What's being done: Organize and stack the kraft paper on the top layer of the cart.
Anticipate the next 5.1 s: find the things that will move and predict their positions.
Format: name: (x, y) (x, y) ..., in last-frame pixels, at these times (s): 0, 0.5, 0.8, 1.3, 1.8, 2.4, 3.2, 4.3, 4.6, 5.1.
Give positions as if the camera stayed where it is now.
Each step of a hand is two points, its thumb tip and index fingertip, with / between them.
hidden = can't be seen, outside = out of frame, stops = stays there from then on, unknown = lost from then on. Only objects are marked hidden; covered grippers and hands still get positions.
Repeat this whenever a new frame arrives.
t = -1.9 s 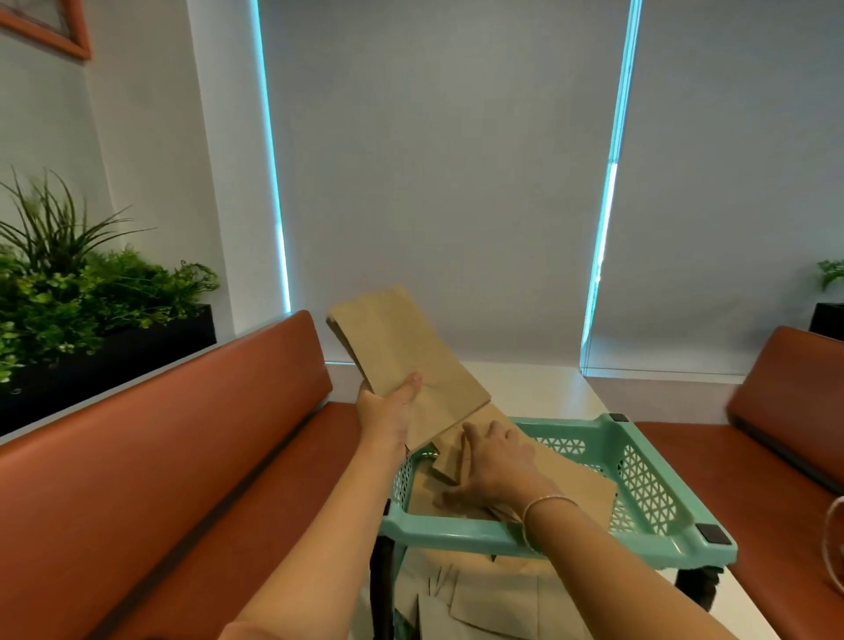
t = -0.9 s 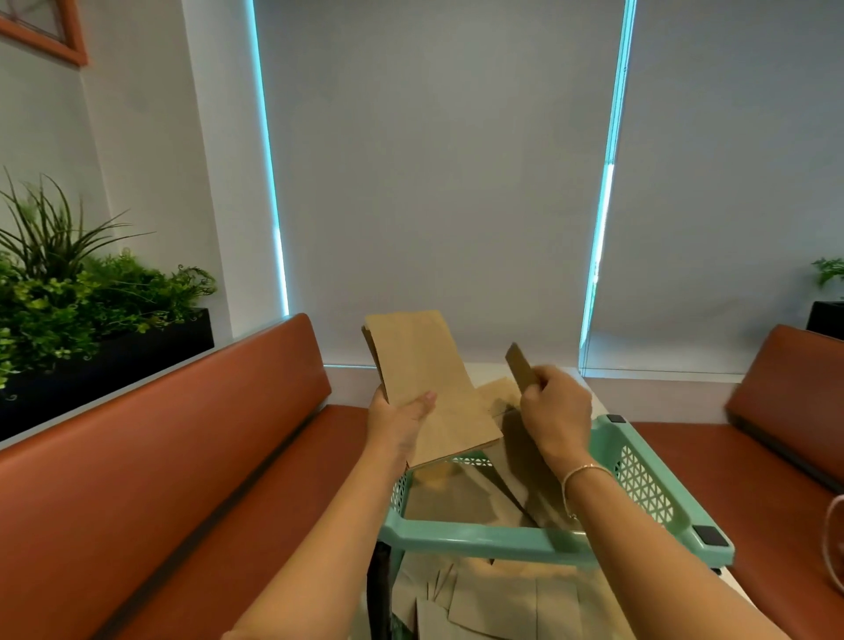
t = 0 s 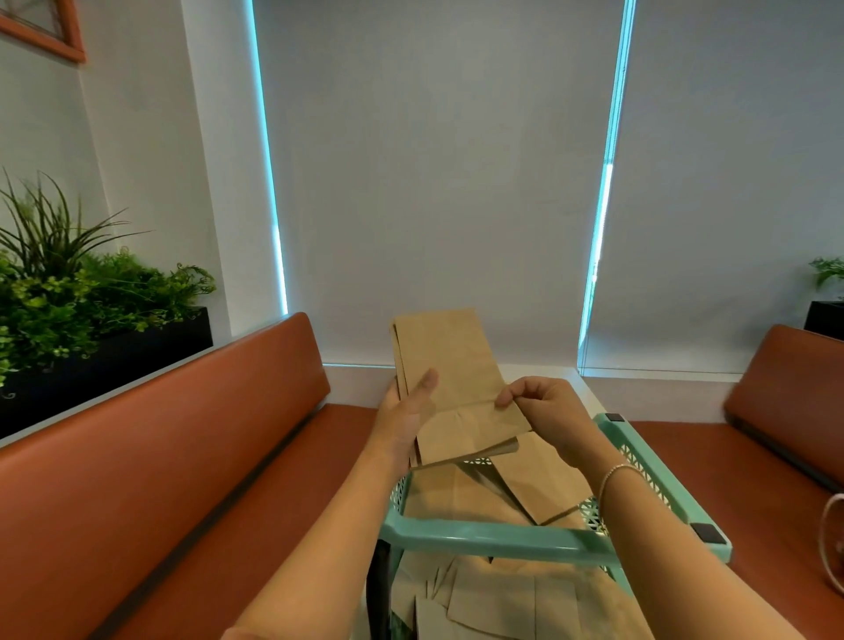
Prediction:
stack of kraft paper bags: (452, 392) (435, 371) (446, 377) (439, 383) (445, 387) (471, 405) (485, 338) (504, 378) (496, 368) (493, 351)
kraft paper bag: (538, 468) (538, 468) (538, 468) (532, 448) (545, 337) (499, 405) hidden hidden hidden hidden
left hand: (438, 366)/(436, 366) (438, 374)/(429, 362) (461, 399)/(443, 374) (447, 405)/(425, 376) (448, 408)/(430, 382) (462, 392)/(462, 390) (499, 363)/(482, 348) (475, 275)/(478, 283) (474, 292)/(428, 284) (527, 378)/(469, 343)
right hand: (509, 405)/(496, 407) (471, 381)/(473, 394) (480, 384)/(485, 398) (541, 443)/(562, 427) (558, 353)/(550, 338) (528, 387)/(512, 369) (574, 368)/(534, 365) (543, 397)/(541, 409) (548, 398)/(546, 405) (549, 378)/(531, 377)

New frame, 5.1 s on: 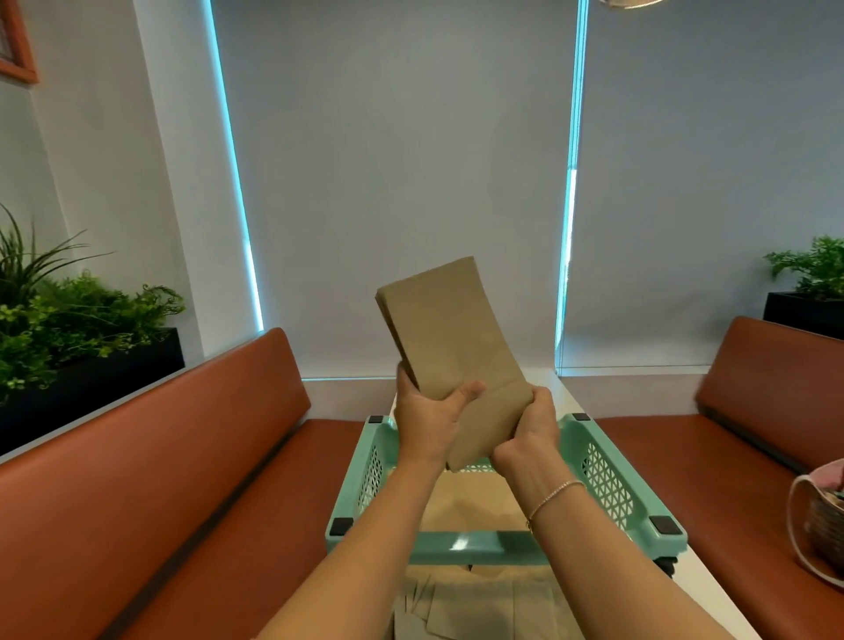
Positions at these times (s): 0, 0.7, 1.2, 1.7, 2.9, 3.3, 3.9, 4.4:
stack of kraft paper bags: (455, 359) (389, 398) (392, 401) (395, 402) (443, 422) (450, 419) (409, 404) (408, 404)
kraft paper bag: (472, 501) (456, 502) (458, 502) (459, 500) (470, 439) (449, 422) hidden hidden
kraft paper bag: hidden hidden hidden hidden (527, 501) (527, 501) (469, 501) (460, 500)
left hand: (488, 384)/(431, 352) (404, 402)/(363, 388) (407, 401)/(364, 389) (411, 405)/(369, 388) (422, 394)/(427, 379) (443, 408)/(420, 384) (396, 393)/(378, 380) (392, 394)/(370, 379)
right hand: (512, 382)/(495, 383) (477, 522)/(505, 491) (488, 512)/(515, 486) (495, 502)/(520, 486) (452, 378)/(454, 360) (444, 344)/(466, 325) (468, 510)/(530, 479) (485, 497)/(517, 499)

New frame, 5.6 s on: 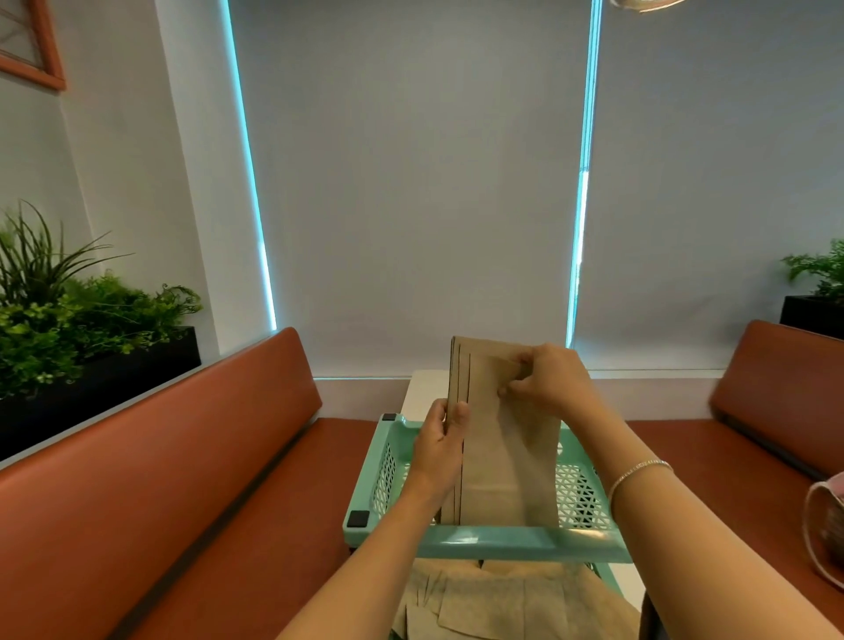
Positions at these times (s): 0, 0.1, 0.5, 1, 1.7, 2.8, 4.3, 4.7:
stack of kraft paper bags: (498, 433) (502, 433) (454, 388) (508, 429) (499, 456) (497, 455) (499, 468) (497, 481)
left hand: (477, 399)/(474, 406) (506, 421)/(469, 401) (444, 382)/(435, 382) (451, 428)/(438, 405) (463, 433)/(459, 393) (424, 452)/(408, 431) unknown
right hand: (502, 387)/(516, 379) (495, 385)/(511, 373) (513, 414)/(542, 402) (558, 438)/(559, 406) (540, 447)/(532, 389) (564, 449)/(549, 438) (576, 442)/(579, 444) (567, 465)/(563, 467)

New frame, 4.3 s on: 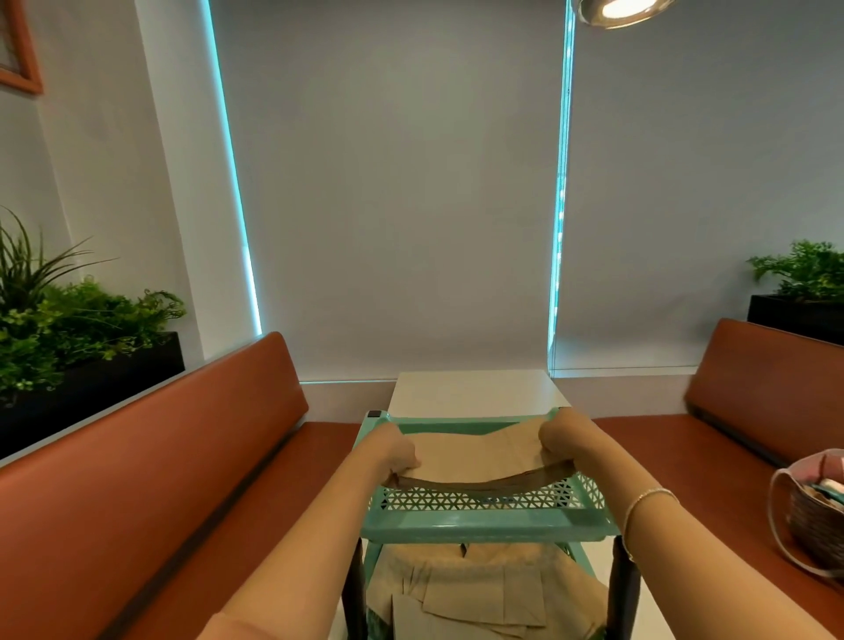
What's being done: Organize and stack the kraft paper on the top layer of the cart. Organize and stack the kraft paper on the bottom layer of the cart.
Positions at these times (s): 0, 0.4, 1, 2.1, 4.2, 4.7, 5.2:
stack of kraft paper bags: (477, 458) (476, 471) (473, 477) (481, 487) stops
stack of kraft paper bags: (475, 596) (475, 596) (475, 596) (475, 596) (469, 608) (467, 616) (466, 626)
right hand: (549, 433)/(551, 433) (541, 454)/(538, 457) (528, 471)/(533, 472) (501, 462)/(502, 465) unknown

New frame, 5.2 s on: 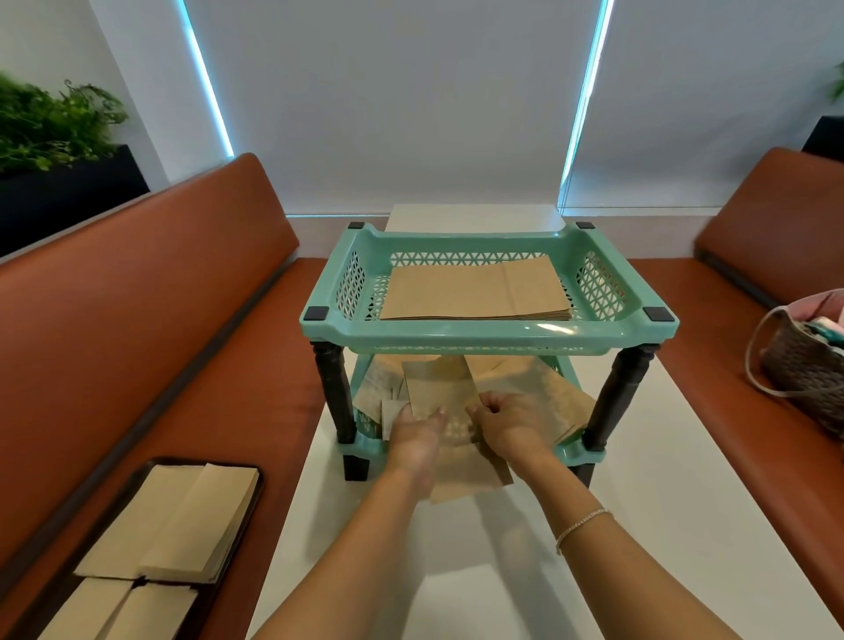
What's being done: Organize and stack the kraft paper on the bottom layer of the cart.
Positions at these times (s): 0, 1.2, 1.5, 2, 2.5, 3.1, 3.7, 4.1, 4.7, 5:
stack of kraft paper bags: (451, 425) (436, 425) (432, 423) (444, 421) (449, 413) (453, 412) (434, 409) (426, 410) (443, 415) (445, 412)
kraft paper bag: (521, 393) (501, 411) (504, 409) (448, 418) hidden hidden hidden hidden hidden hidden
kraft paper bag: hidden hidden hidden hidden (545, 395) (545, 395) (513, 406) (502, 411) (457, 405) (448, 411)
left hand: (446, 401)/(416, 400) (428, 403)/(415, 398) (412, 396)/(400, 394) (428, 386)/(411, 389) (384, 368)/(390, 353) (434, 369)/(410, 371) (413, 393)/(394, 375) (422, 396)/(404, 379) (421, 394)/(424, 387) (405, 359)/(441, 372)
right hand: (469, 401)/(464, 413) (513, 415)/(526, 376) (524, 373)/(519, 359) (461, 409)/(468, 394) (498, 384)/(486, 400) (469, 393)/(483, 390) (483, 422)/(519, 379) (477, 447)/(519, 383) (469, 391)/(473, 382) (443, 412)/(459, 382)

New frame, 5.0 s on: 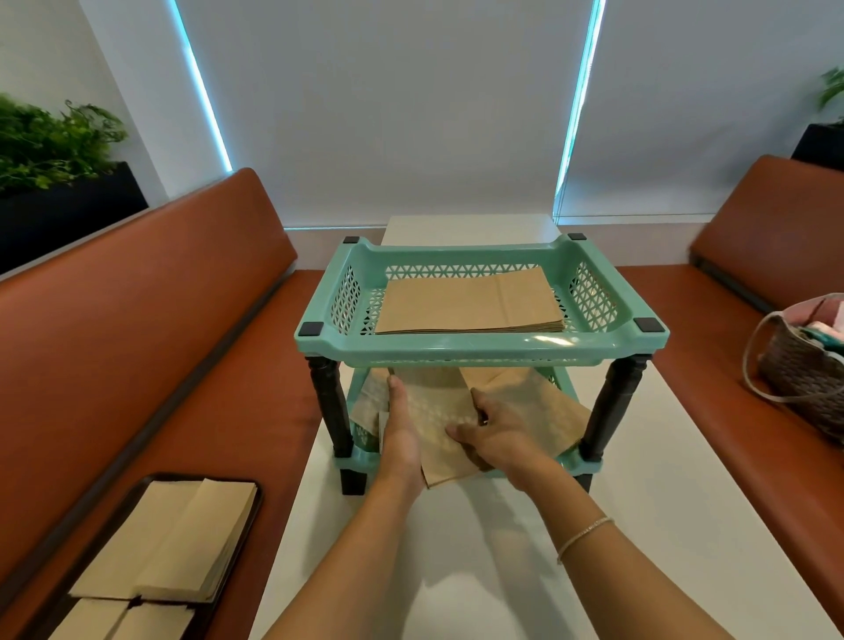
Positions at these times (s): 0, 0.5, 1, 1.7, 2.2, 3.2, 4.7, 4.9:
stack of kraft paper bags: (440, 425) (441, 431) (442, 425) (430, 424) (437, 429) (438, 433) (455, 432) (455, 445)
kraft paper bag: (549, 409) (549, 409) (549, 409) (517, 402) (487, 407) (473, 422) hidden hidden
left hand: (400, 372)/(436, 384) (430, 374)/(398, 364) (439, 388)/(401, 373) (422, 410)/(410, 394) (436, 419)/(424, 400) (425, 405)/(399, 384) (413, 393)/(422, 392) (406, 375)/(408, 370)
right hand: (439, 424)/(455, 394) (451, 440)/(449, 408) (442, 410)/(449, 391) (523, 432)/(546, 370) (456, 409)/(489, 389) (496, 405)/(503, 400) (458, 422)/(459, 424) (467, 438)/(460, 434)

